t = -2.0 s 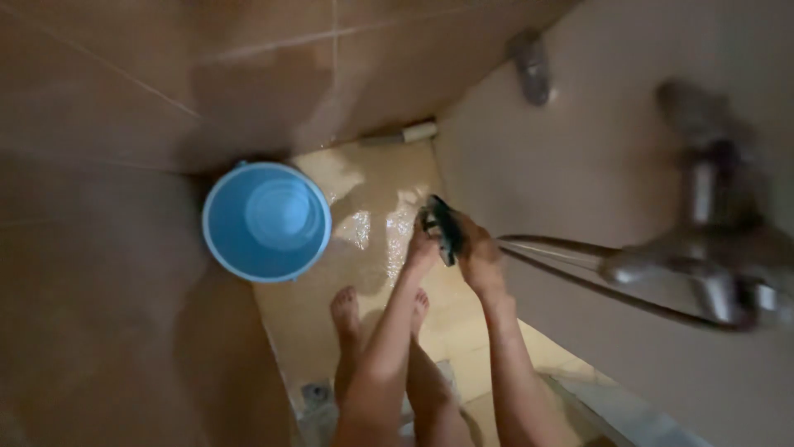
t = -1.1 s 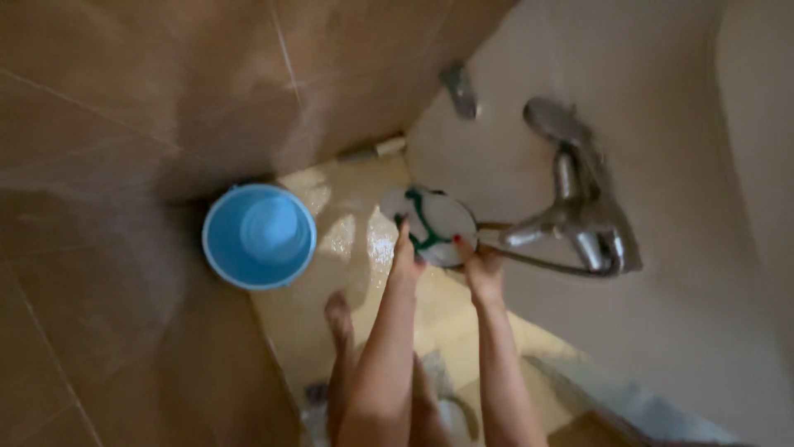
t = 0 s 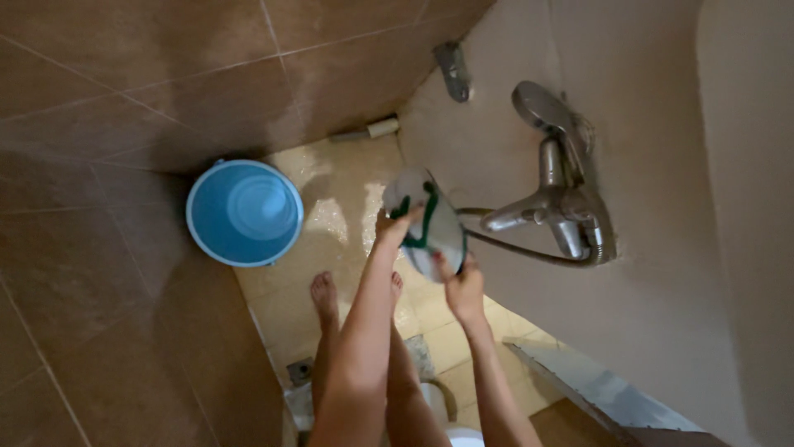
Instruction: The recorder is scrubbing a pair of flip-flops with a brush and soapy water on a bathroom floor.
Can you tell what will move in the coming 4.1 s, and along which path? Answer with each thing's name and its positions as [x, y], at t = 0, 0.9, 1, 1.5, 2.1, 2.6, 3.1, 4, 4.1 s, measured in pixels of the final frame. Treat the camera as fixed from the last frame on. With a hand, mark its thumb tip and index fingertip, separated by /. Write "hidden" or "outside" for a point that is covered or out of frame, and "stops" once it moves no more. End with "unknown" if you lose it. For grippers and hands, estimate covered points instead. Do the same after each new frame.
white and green flip-flop: [407, 217] [407, 211] [408, 214] [384, 220] [385, 213] [392, 192] [384, 195] [403, 198] [413, 195]
white and green flip-flop: [429, 225] [430, 193] [432, 196] [409, 174] [421, 210] [423, 235] [401, 196] [426, 209] [429, 204]
left hand: [421, 209]/[401, 194] [409, 208]/[409, 200] [406, 206]/[406, 202] [371, 220]/[376, 214] [390, 213]/[390, 219] [406, 208]/[397, 206] [392, 209]/[392, 205] [407, 228]/[397, 211] [401, 224]/[397, 210]
right hand: [443, 255]/[444, 253] [418, 256]/[427, 226] [431, 244]/[435, 218] [438, 195]/[452, 182] [447, 242]/[461, 231] [441, 266]/[443, 247] [406, 217]/[399, 217] [424, 238]/[417, 233] [415, 243]/[414, 234]

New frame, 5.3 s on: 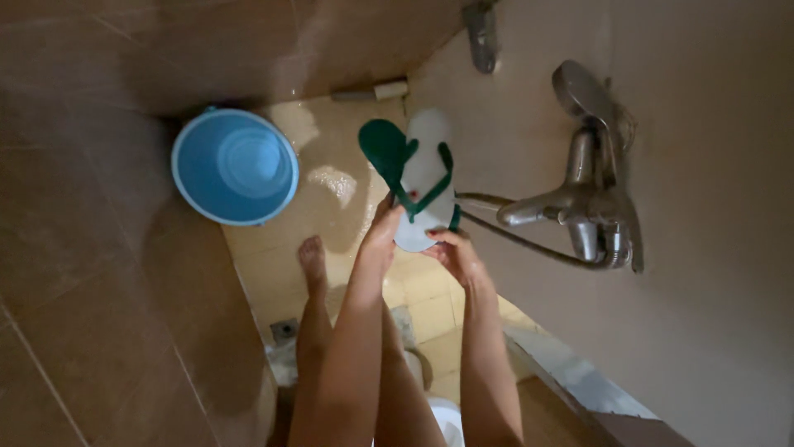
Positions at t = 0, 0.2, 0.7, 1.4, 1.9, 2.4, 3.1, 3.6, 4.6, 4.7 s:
white and green flip-flop: [391, 161] [384, 158] [383, 148] [374, 172] [382, 186] [385, 179] [369, 161] [343, 155] [343, 144] [346, 142]
white and green flip-flop: [426, 181] [420, 186] [416, 177] [403, 193] [420, 211] [413, 203] [400, 195] [375, 183] [379, 169] [379, 171]
left hand: [409, 200]/[412, 189] [408, 206]/[394, 183] [407, 165]/[377, 158] [411, 196]/[395, 182] [417, 196]/[406, 188] [411, 192]/[402, 187] [395, 187]/[388, 182] [372, 182]/[363, 175] [374, 163]/[368, 162] [374, 166]/[367, 163]
right hand: [436, 234]/[431, 229] [432, 216]/[446, 206] [438, 198]/[441, 186] [457, 146]/[451, 166] [436, 166]/[429, 161] [442, 174]/[437, 176] [452, 169]/[449, 192] [446, 209]/[442, 214] [421, 144]/[423, 164] [429, 141]/[430, 157]

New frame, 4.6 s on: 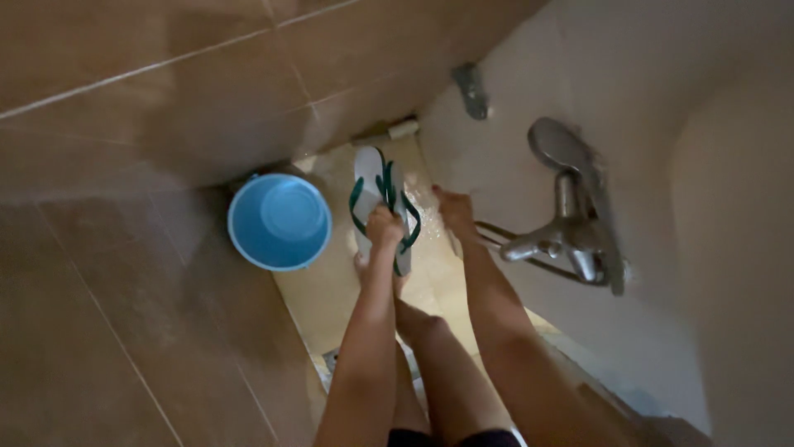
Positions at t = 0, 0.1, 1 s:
white and green flip-flop: [367, 199] [369, 197] [375, 215]
left hand: [395, 212]/[390, 211] [395, 213]/[389, 212] [411, 227]/[398, 222]
right hand: [433, 192]/[437, 207] [440, 186]/[442, 199] [437, 221]/[435, 218]

